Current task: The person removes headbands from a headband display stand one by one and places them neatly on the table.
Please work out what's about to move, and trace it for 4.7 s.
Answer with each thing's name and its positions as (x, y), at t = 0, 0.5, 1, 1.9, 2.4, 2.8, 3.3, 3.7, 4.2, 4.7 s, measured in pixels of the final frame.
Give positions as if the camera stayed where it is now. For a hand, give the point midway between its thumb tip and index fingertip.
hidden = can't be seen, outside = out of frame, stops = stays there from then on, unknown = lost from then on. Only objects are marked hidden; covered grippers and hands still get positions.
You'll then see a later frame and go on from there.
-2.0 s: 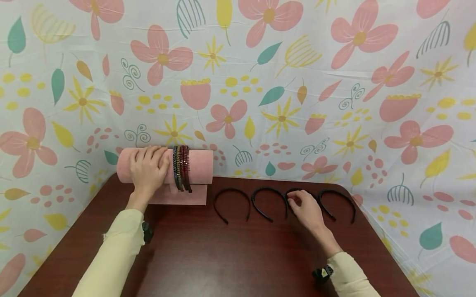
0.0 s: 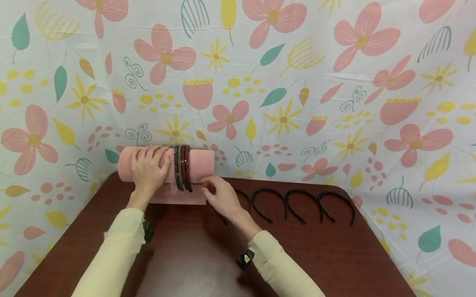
dark brown headband: (187, 167) (187, 167) (187, 167) (202, 164) (223, 164) (232, 171) (240, 186) (240, 203) (245, 227) (243, 235)
right hand: (209, 185) (201, 185) (196, 185) (212, 184) (224, 185) (232, 192) (238, 207) (239, 225) (241, 250) (235, 258)

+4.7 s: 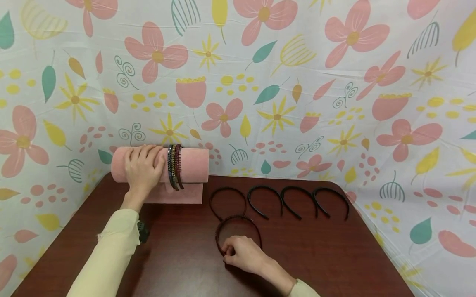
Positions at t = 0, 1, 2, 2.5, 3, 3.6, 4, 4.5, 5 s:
right hand: (231, 256) (228, 254) (209, 215) (200, 200) (193, 188) (188, 181) (185, 178) (186, 176) (186, 167)

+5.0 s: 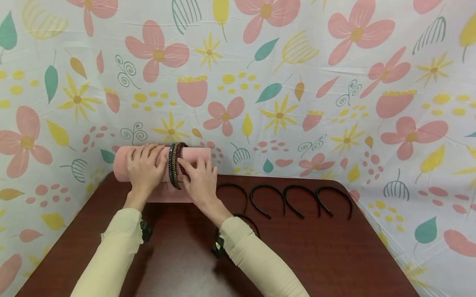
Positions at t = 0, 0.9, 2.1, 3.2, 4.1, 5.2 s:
red beaded headband: (180, 162) (199, 161) (207, 161) (235, 166) (252, 184) (272, 205)
right hand: (188, 166) (203, 166) (217, 167) (242, 178) (258, 198) (275, 216)

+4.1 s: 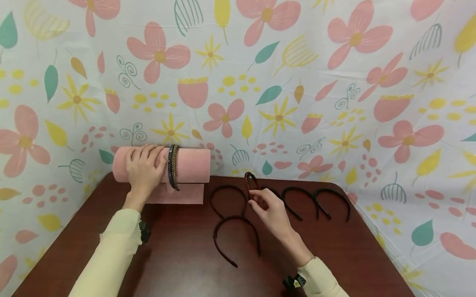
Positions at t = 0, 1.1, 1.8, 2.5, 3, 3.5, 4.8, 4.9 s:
red beaded headband: (251, 186) (271, 206) (280, 222) (286, 238) stops
right hand: (257, 199) (274, 217) (278, 231) (270, 240) (258, 225) (230, 210) (188, 185) (186, 184)

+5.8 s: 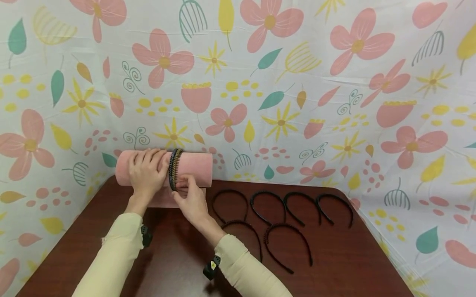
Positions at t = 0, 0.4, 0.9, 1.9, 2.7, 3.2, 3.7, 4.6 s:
yellow beaded headband: (176, 169) (176, 168) (180, 169) (204, 167) (240, 170) (259, 176) (280, 185) (314, 209)
right hand: (183, 184) (182, 184) (192, 183) (209, 183) (239, 186) (259, 194) (279, 202) (310, 224)

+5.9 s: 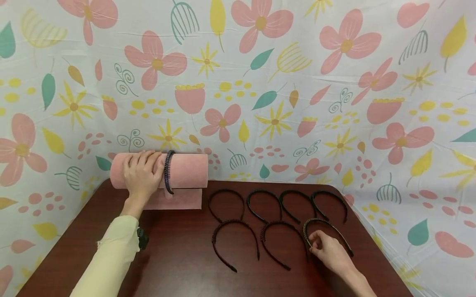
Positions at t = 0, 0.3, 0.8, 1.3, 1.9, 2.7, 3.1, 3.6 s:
right hand: (318, 245) (321, 246) (317, 245) (309, 236) (281, 221) (241, 206) (222, 197) (205, 186)

